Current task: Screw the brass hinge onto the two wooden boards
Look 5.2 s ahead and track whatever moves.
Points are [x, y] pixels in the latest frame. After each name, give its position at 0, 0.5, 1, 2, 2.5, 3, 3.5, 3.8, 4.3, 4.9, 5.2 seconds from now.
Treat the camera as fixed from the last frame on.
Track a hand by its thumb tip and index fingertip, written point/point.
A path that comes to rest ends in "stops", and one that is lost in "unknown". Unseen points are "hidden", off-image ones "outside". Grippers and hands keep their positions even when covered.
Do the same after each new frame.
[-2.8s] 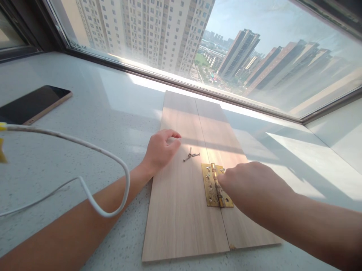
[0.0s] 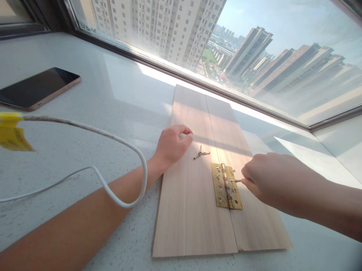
black-handled screwdriver: [239, 181] [243, 182] [277, 187] [284, 198] [285, 189] [286, 193] [288, 198] [289, 201] hidden hidden hidden
left hand: [189, 135]/[192, 137] [209, 150]/[210, 147] [285, 193]/[302, 181] [325, 204]/[273, 210] [307, 180]/[280, 199] [316, 178]/[270, 191] [308, 180]/[276, 200] [313, 190]/[275, 205] [327, 196]/[269, 188] [301, 170]/[274, 196] [301, 173]/[262, 182]
right hand: [247, 177]/[269, 190] [235, 162]/[229, 152] [327, 164]/[286, 138] [275, 159]/[261, 160] [273, 160]/[259, 161] [271, 159]/[257, 161] stops

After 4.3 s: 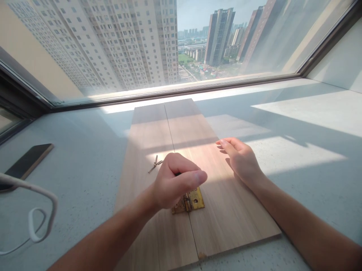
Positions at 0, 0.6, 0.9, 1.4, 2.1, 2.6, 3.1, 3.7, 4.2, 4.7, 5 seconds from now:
black-handled screwdriver: hidden hidden hidden [169, 182] hidden hidden [190, 175] hidden hidden hidden hidden
left hand: [209, 171]/[174, 181] [196, 151]/[188, 185] [195, 154]/[175, 176] [177, 165]/[183, 188] [198, 167]/[197, 188] [195, 172]/[188, 203] [190, 155]/[187, 188] [200, 164]/[191, 193] [196, 163]/[179, 188] [197, 155]/[190, 188] [207, 159]/[186, 185]

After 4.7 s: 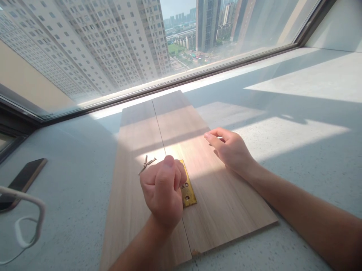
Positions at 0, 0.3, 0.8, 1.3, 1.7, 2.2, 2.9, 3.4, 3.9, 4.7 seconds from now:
black-handled screwdriver: hidden hidden [163, 183] hidden hidden hidden hidden [155, 169] [172, 172] hidden
left hand: [169, 152]/[167, 189] [179, 156]/[163, 186] [148, 159]/[164, 184] [168, 167]/[161, 199] [166, 166]/[157, 193] [156, 149]/[165, 182] [174, 162]/[155, 187] [177, 159]/[159, 184] [180, 179]/[171, 176] [107, 154]/[118, 148]
right hand: [206, 133]/[206, 141] [206, 134]/[206, 142] [206, 134]/[206, 141] [206, 134]/[206, 141] [205, 134]/[206, 141] [204, 135]/[205, 139] [204, 134]/[205, 139] [204, 134]/[204, 139] [170, 178]/[171, 158] [188, 172]/[189, 187]

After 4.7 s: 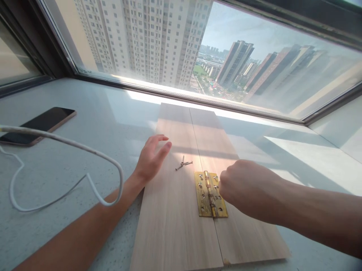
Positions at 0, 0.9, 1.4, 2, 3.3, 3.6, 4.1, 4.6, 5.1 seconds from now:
black-handled screwdriver: hidden hidden hidden [251, 196] [224, 188] [223, 188] [224, 188] [226, 188] [222, 185]
metal screw: [179, 168] [185, 168] hidden hidden [208, 193] [207, 193] hidden hidden hidden
left hand: [170, 142]/[168, 139] [182, 170]/[179, 173] [206, 190]/[207, 195] [206, 193]/[209, 197] [202, 194]/[206, 193] [202, 193]/[206, 193] [204, 195]/[205, 193] [216, 195]/[214, 196] [214, 193]/[213, 200]

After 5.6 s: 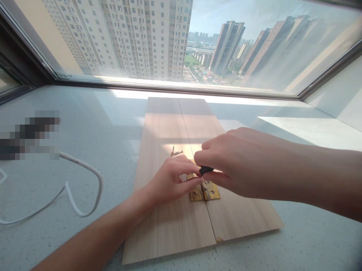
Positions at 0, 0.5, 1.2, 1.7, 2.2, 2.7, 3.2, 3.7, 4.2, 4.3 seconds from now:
black-handled screwdriver: [205, 170] [204, 170] [200, 175] [197, 175] hidden hidden hidden [197, 181] [226, 162] [225, 161]
left hand: [204, 179]/[202, 183] [205, 180]/[202, 186] [204, 180]/[202, 185] [199, 178]/[196, 186] [185, 166]/[190, 170] [157, 139]/[158, 137] [149, 135]/[154, 134] [152, 136]/[156, 136] stops
right hand: [213, 174]/[220, 175] [215, 171]/[225, 177] [218, 177]/[224, 186] [210, 176]/[216, 181] [212, 180]/[211, 181] [221, 181]/[217, 191] [225, 188]/[219, 195] [211, 179]/[216, 191] [231, 160]/[240, 167] [229, 161]/[237, 168]

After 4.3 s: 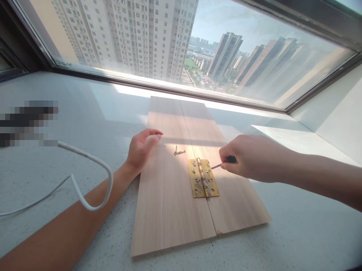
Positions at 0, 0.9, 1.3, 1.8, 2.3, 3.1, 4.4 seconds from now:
black-handled screwdriver: [225, 163] [216, 168] [213, 170] [211, 170] [210, 170] [213, 177] hidden
right hand: [229, 163]/[236, 170] [225, 171]/[222, 179] [224, 169]/[225, 175] [228, 171]/[225, 181] [217, 167]/[223, 175] [213, 174]/[220, 183] [223, 191]/[214, 197]

